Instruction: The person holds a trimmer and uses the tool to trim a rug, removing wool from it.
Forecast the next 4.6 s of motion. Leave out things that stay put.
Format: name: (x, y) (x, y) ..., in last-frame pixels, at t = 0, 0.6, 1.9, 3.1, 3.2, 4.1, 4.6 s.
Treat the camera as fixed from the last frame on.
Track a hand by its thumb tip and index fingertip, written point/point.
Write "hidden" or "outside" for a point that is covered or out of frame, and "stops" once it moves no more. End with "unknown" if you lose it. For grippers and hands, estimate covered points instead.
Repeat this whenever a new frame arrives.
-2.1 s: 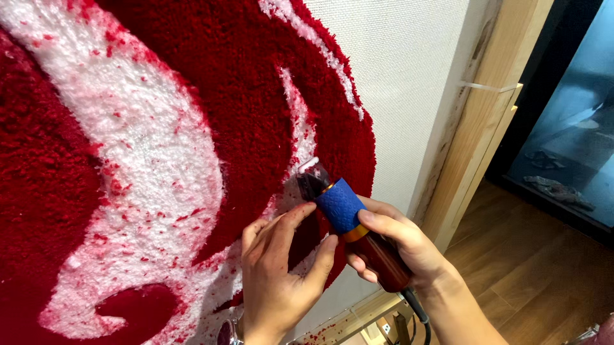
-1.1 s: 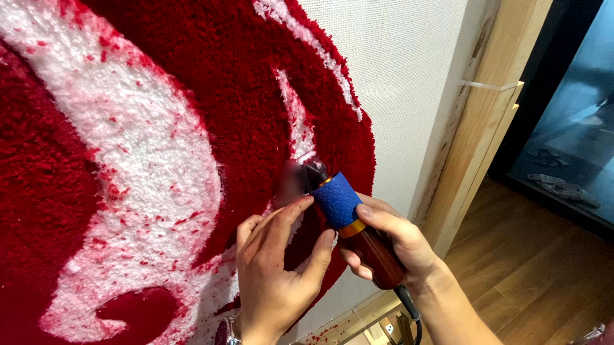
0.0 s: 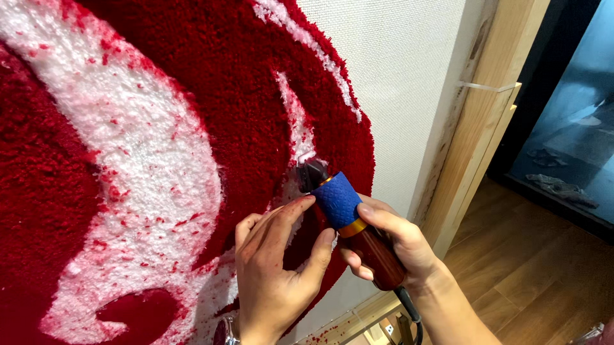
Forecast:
corded electric trimmer with blue grip tape: (350, 224) (350, 219) (353, 206) (382, 212) (388, 222) (355, 224) (356, 212)
left hand: (330, 231)/(314, 202) (330, 226)/(314, 197) (334, 217)/(316, 188) (328, 223)/(304, 195) (327, 222)/(307, 197) (337, 234)/(316, 200) (340, 224)/(317, 189)
right hand: (359, 211)/(336, 217) (359, 204)/(335, 213) (362, 191)/(335, 198) (397, 190)/(357, 217) (404, 200)/(349, 216) (363, 208)/(343, 223) (365, 197)/(344, 209)

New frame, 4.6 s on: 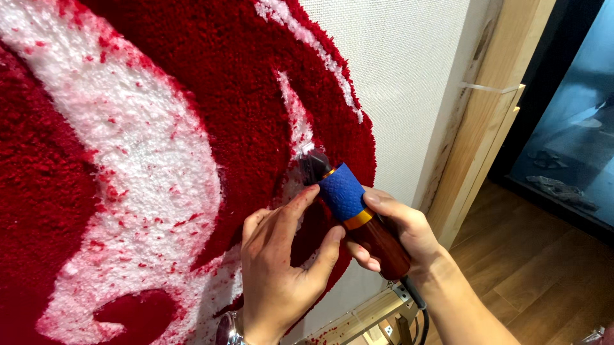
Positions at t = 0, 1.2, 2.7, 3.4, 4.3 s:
corded electric trimmer with blue grip tape: (355, 216) (365, 205) (366, 194) stops
left hand: (339, 229)/(316, 192) (345, 225)/(324, 184) (344, 218)/(326, 176) stops
right hand: (365, 200)/(343, 212) (374, 188)/(353, 204) (376, 175)/(351, 193) stops

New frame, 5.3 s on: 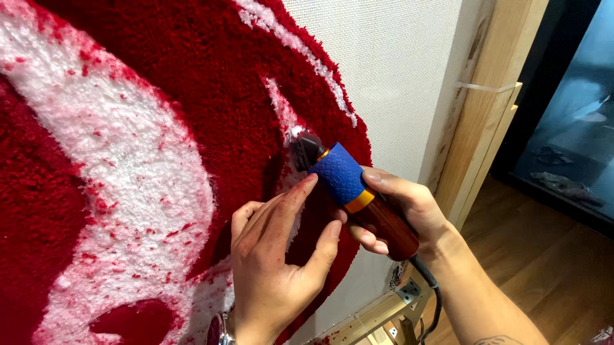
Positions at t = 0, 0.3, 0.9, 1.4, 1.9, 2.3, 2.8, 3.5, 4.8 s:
corded electric trimmer with blue grip tape: (356, 197) (383, 213) (364, 232) (337, 232) (333, 223) (331, 217) (331, 210) (333, 200) (370, 223)
left hand: (335, 223)/(316, 182) (354, 246)/(335, 204) (347, 254)/(327, 208) (327, 263)/(308, 204) (327, 258)/(303, 197) (327, 256)/(301, 193) (330, 252)/(301, 189) (335, 249)/(298, 184) (325, 220)/(312, 211)
right hand: (366, 179)/(340, 194) (402, 191)/(363, 220) (363, 237)/(360, 182) (328, 232)/(330, 188) (321, 225)/(326, 179) (319, 220)/(328, 172) (319, 214)/(326, 164) (318, 207)/(336, 146) (370, 221)/(347, 195)

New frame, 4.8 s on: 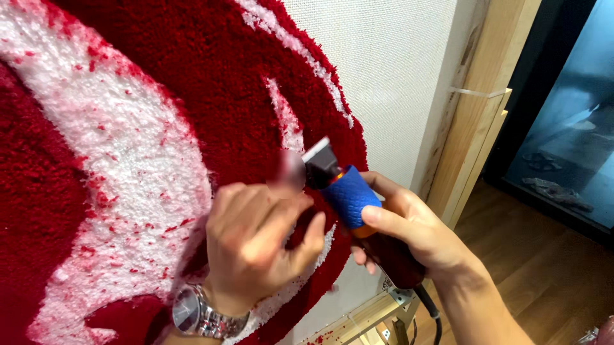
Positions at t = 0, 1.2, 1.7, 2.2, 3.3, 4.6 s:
corded electric trimmer with blue grip tape: (364, 217) (361, 199) (361, 193) (362, 190) (362, 184) (362, 183)
left hand: (321, 211)/(308, 203) (346, 215)/(342, 185) (345, 210)/(341, 179) stops
right hand: (363, 214)/(342, 191) (364, 178)/(335, 188) (365, 172)/(338, 188) (365, 168)/(342, 188) (366, 162)/(337, 180) (368, 163)/(342, 177)

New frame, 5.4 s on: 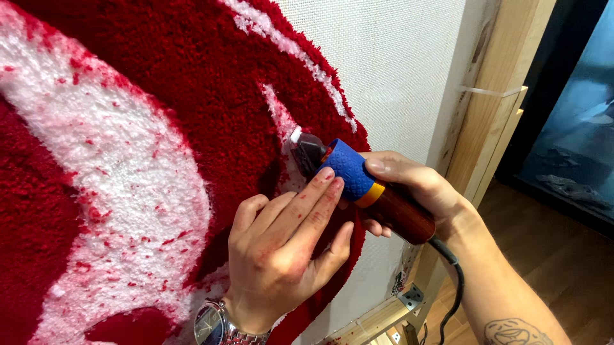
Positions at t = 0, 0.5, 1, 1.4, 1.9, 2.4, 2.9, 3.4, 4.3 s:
corded electric trimmer with blue grip tape: (366, 190) (363, 185) (375, 211) (348, 227) (332, 222) (329, 212) (328, 202) (336, 207) (341, 202)
left hand: (348, 219)/(340, 183) (346, 214)/(337, 178) (368, 244)/(358, 197) (339, 264)/(323, 202) (323, 259)/(303, 199) (320, 249)/(299, 189) (323, 242)/(297, 180) (329, 247)/(307, 184) (333, 246)/(309, 179)
right hand: (369, 168)/(343, 186) (368, 162)/(338, 182) (389, 198)/(345, 170) (340, 228)/(347, 173) (321, 226)/(336, 170) (316, 215)/(330, 159) (316, 208)/(331, 147) (326, 211)/(339, 155) (329, 206)/(342, 148)

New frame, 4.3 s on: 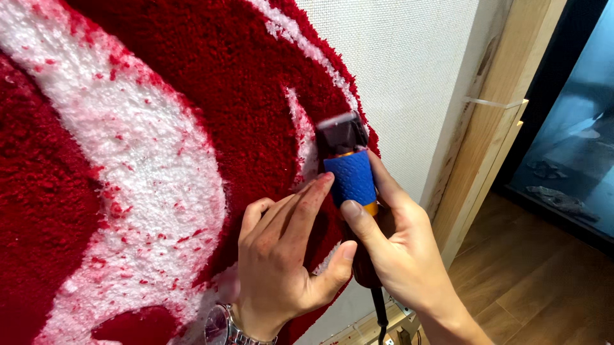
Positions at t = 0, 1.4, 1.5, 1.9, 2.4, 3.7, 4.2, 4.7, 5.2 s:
corded electric trimmer with blue grip tape: (357, 201) (375, 201) (376, 212) (357, 257) (338, 268) (334, 254) (333, 250) (333, 247) (334, 256)
left hand: (352, 243)/(330, 178) (338, 231)/(321, 190) (336, 233)/(322, 200) (338, 253)/(330, 218) (321, 262)/(317, 229) (320, 256)/(312, 218) (319, 254)/(311, 213) (319, 252)/(310, 209) (319, 258)/(311, 220)
right hand: (347, 205)/(358, 149) (378, 203)/(378, 151) (379, 213)/(382, 165) (362, 245)/(344, 239) (343, 254)/(330, 228) (338, 243)/(328, 213) (336, 239)/(327, 209) (337, 235)/(326, 206) (337, 244)/(328, 213)

